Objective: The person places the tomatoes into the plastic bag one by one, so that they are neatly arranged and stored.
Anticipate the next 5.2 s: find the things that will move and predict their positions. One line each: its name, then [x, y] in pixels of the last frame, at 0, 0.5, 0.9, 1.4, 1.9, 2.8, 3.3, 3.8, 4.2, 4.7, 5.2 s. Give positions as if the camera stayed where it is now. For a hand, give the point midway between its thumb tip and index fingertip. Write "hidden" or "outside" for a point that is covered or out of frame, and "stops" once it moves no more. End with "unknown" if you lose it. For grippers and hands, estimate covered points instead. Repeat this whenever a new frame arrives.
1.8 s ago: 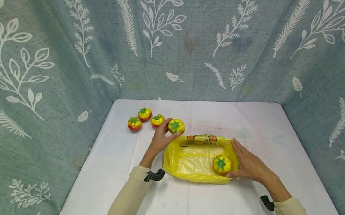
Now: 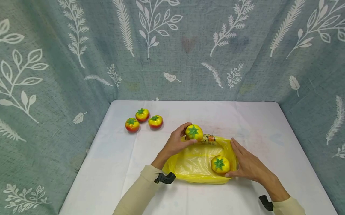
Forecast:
yellow-red tomato: [194, 133] [202, 136] [207, 137] [214, 140] [218, 144] [222, 147] stops
left hand: [188, 132] [196, 134] [201, 136] [207, 138] [212, 143] [215, 146] [216, 146] [214, 146] [214, 145] stops

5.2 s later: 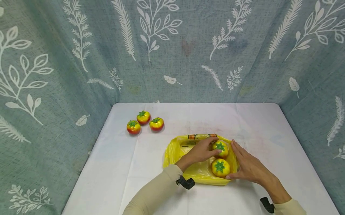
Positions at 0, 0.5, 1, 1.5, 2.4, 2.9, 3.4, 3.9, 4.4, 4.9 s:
left hand: [213, 144] [209, 143] [194, 137] [179, 129] [137, 116] [125, 115] [124, 119] [124, 123] [127, 124] [128, 125]

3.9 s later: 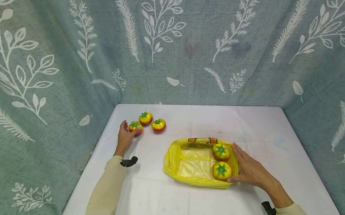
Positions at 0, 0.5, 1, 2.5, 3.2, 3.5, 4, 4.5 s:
yellow-red tomato: [135, 128] [136, 128] [135, 129] [146, 125] [162, 128] [168, 130] [176, 138] [184, 146]
left hand: [126, 124] [130, 125] [130, 126] [142, 122] [159, 126] [165, 130] [173, 137] [181, 145]

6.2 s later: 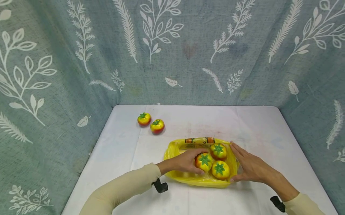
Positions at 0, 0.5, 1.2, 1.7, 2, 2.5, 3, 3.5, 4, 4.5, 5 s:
left hand: [200, 161] [202, 163] [200, 167] [200, 167] [200, 166] [201, 163] [200, 159] [192, 148] [181, 137] [166, 125] [155, 120]

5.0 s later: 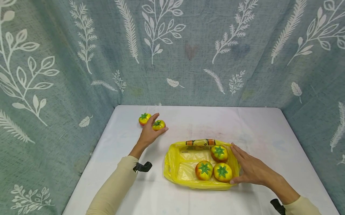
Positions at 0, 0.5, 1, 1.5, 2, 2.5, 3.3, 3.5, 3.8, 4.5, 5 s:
yellow-red tomato: [158, 127] [158, 127] [158, 127] [159, 127] [159, 127] [159, 126] [162, 126] [162, 126] [163, 126] [169, 124] [176, 126]
left hand: [157, 120] [151, 120] [149, 122] [150, 124] [152, 124] [154, 125] [156, 125] [157, 125] [158, 125] [164, 124] [171, 125]

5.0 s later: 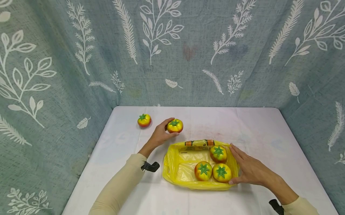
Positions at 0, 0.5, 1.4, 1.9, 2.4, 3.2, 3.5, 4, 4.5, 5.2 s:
yellow-red tomato: [175, 127] [186, 132] [200, 146] [203, 151] [200, 151] stops
left hand: [170, 126] [181, 132] [195, 145] [199, 151] [197, 150] stops

